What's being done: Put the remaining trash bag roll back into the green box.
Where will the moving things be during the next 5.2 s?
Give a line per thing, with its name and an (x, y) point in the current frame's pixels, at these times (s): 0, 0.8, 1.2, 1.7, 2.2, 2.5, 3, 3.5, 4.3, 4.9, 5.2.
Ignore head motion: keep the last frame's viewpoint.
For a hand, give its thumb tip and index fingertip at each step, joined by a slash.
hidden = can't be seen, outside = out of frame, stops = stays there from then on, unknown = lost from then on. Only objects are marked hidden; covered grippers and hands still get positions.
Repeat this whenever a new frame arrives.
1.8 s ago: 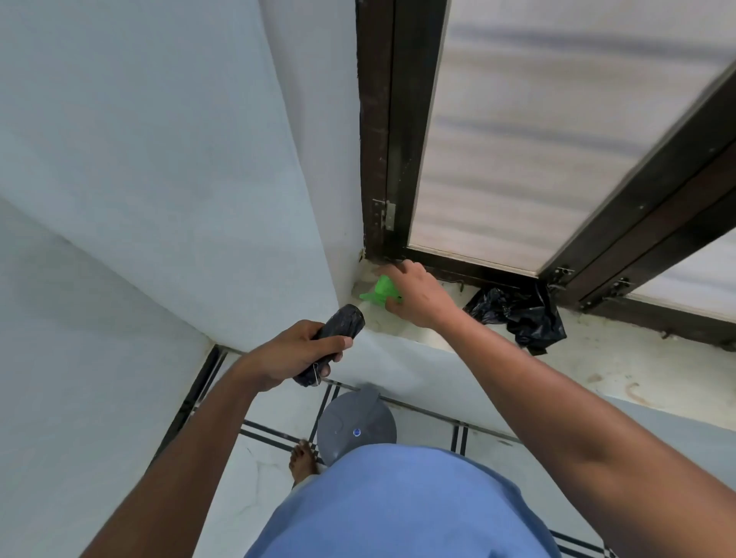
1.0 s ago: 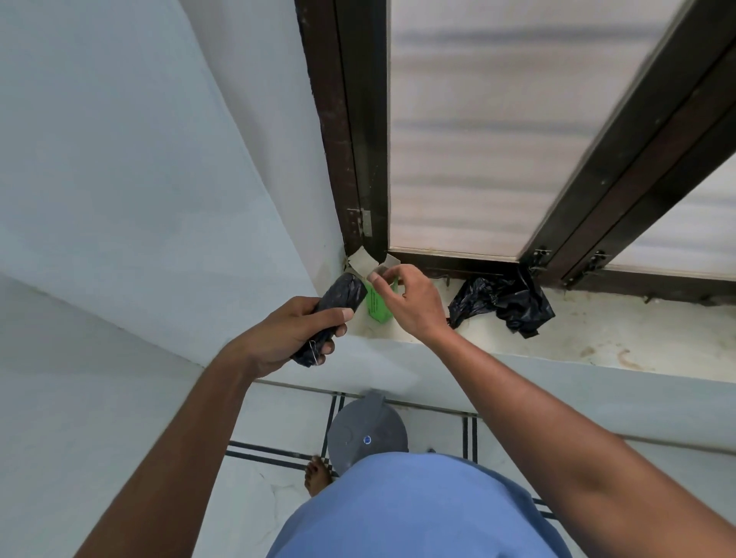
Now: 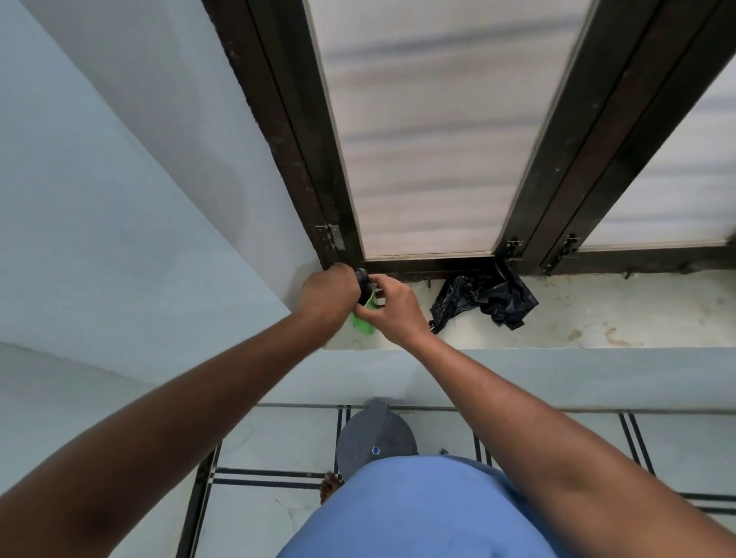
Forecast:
green and black cardboard box: (366, 315) (368, 315) (364, 318) (369, 310) (363, 306) (366, 299) (375, 291) (383, 292) (375, 290) (369, 291) (368, 288)
left hand: (339, 288)/(338, 270) (336, 284)/(340, 262) (367, 303)/(351, 275) (358, 321)/(356, 306) (352, 299)/(344, 292) (359, 304)/(358, 285) (390, 298)/(379, 277) (395, 308)/(378, 280) (383, 304)/(369, 286) (376, 298)/(363, 292) (377, 296)/(363, 291)
right hand: (352, 306)/(364, 284) (350, 312)/(360, 287) (351, 312)/(362, 283) (353, 298)/(384, 277) (371, 292)/(375, 294) (372, 290)/(371, 273) (376, 286)/(387, 289) (380, 291)/(391, 274) (378, 289)/(383, 285) (373, 292)/(379, 278) (372, 289)/(379, 279)

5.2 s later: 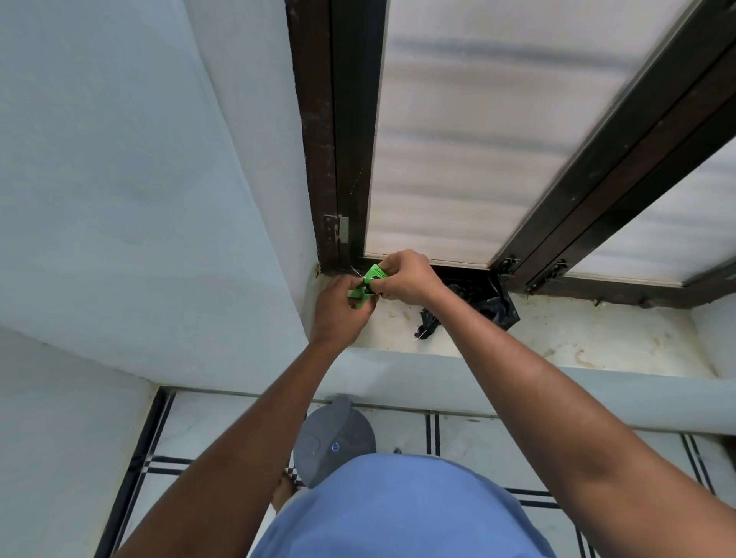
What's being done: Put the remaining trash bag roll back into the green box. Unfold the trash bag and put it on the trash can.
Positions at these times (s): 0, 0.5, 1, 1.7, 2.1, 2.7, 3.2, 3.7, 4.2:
green and black cardboard box: (366, 285) (356, 284) (364, 314) (348, 310) stops
loose black trash bag: (477, 299) (477, 299) (477, 299) (475, 308) (431, 392) outside outside outside outside
left hand: (377, 296)/(363, 288) (362, 295)/(352, 287) (348, 319)/(341, 329) (437, 322)/(429, 330) (352, 346)/(363, 367) (189, 533)/(214, 490) (113, 543)/outside outside outside
right hand: (371, 287)/(379, 278) (358, 283)/(366, 271) (382, 325)/(387, 306) (459, 330)/(462, 326) (381, 371)/(377, 382) (198, 525)/(202, 542) outside (265, 552)/(282, 537) (298, 540)/outside

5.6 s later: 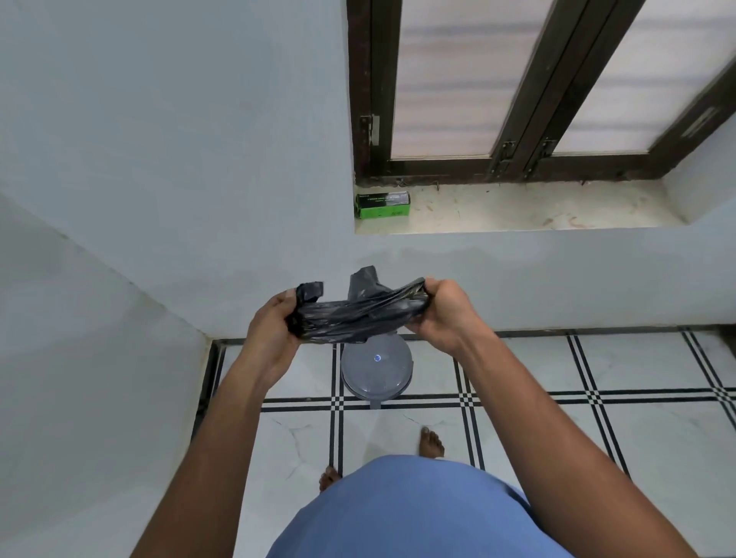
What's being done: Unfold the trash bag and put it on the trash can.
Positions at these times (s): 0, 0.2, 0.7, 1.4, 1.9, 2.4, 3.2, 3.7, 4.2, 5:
loose black trash bag: (360, 314) (357, 318) (370, 309) (372, 347) (365, 329) (395, 327) (431, 360) (419, 390) (392, 366) (377, 358)
left hand: (292, 296)/(312, 297) (305, 283)/(316, 290) (329, 343)/(309, 346) (345, 327)/(342, 312) (275, 315)/(300, 310) (307, 299)/(326, 296) (393, 339)/(403, 348) (441, 421)/(442, 417) (397, 379)/(398, 380) (345, 368)/(343, 366)
right hand: (422, 278)/(406, 291) (369, 349)/(391, 314) (431, 270)/(416, 271) (377, 306)/(390, 312) (459, 286)/(421, 304) (470, 300)/(467, 312) (474, 343)/(461, 351) (437, 379)/(416, 398) (406, 369)/(392, 372) (416, 349)/(412, 361)

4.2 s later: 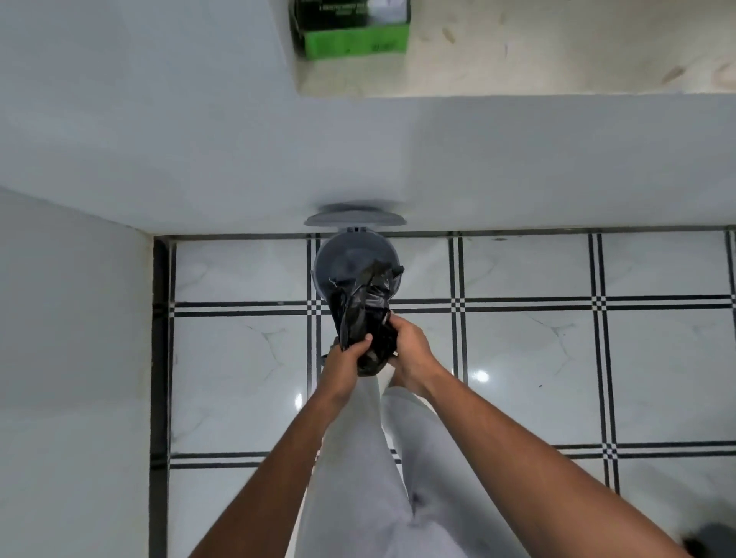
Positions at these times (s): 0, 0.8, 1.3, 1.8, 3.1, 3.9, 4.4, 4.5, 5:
loose black trash bag: (367, 316) (355, 272) (353, 266) (355, 259) (357, 280) (355, 267) stops
left hand: (372, 340)/(375, 335) (316, 284)/(314, 280) (309, 257)/(315, 263) (310, 247)/(316, 249) (298, 284)/(304, 274) (325, 235)/(327, 236) (324, 233)/(326, 252) (322, 243)/(325, 255) (306, 259)/(329, 268)
right hand: (388, 321)/(367, 323) (407, 263)/(400, 278) (405, 245)/(395, 254) (416, 244)/(409, 253) (404, 254)/(407, 249) (385, 233)/(386, 235) (402, 247)/(398, 259) (398, 255)/(390, 270) (403, 267)/(394, 273)

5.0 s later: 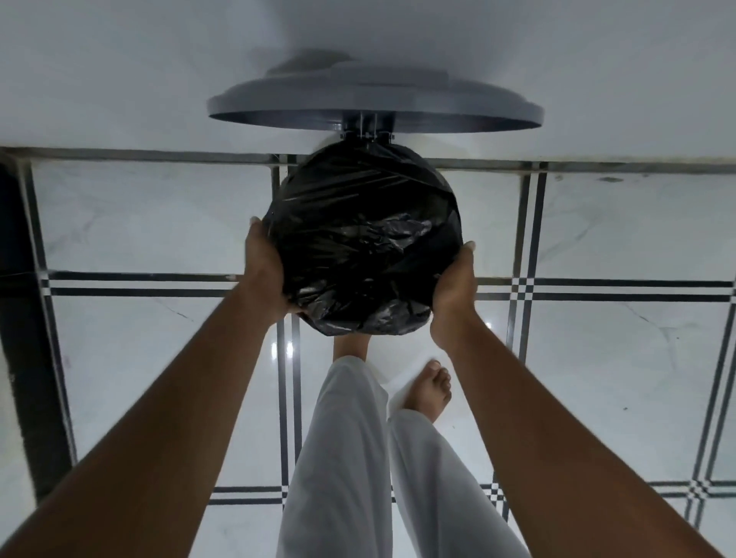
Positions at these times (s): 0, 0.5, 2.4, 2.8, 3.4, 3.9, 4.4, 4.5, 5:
loose black trash bag: (365, 239) (351, 228) (354, 235) (362, 244) (362, 242) (367, 234) stops
left hand: (252, 217)/(307, 234) (377, 241)/(367, 258) unknown
right hand: (468, 242)/(439, 249) (419, 209)/(446, 194) (347, 168)/(397, 142) (353, 155)/(398, 143) (462, 230)/(470, 246) (476, 238)/(437, 245) (465, 165)/(465, 157) (439, 170)/(427, 168) (494, 200)/(471, 235)

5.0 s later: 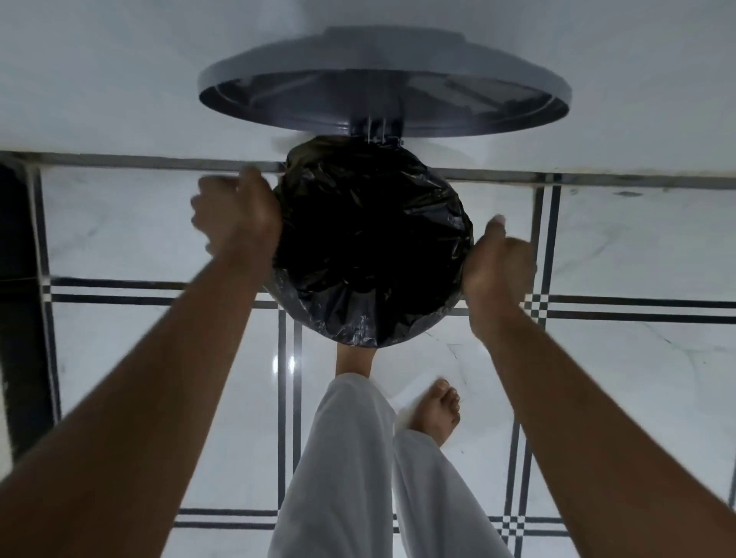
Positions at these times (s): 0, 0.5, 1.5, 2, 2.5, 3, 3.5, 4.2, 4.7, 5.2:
loose black trash bag: (370, 242) (364, 240) hidden hidden (353, 244) (368, 249) (375, 247) (360, 248) stops
left hand: (249, 178)/(253, 201) (267, 284)/(317, 290) unknown
right hand: (509, 209)/(484, 247) (482, 282)/(438, 278) unknown

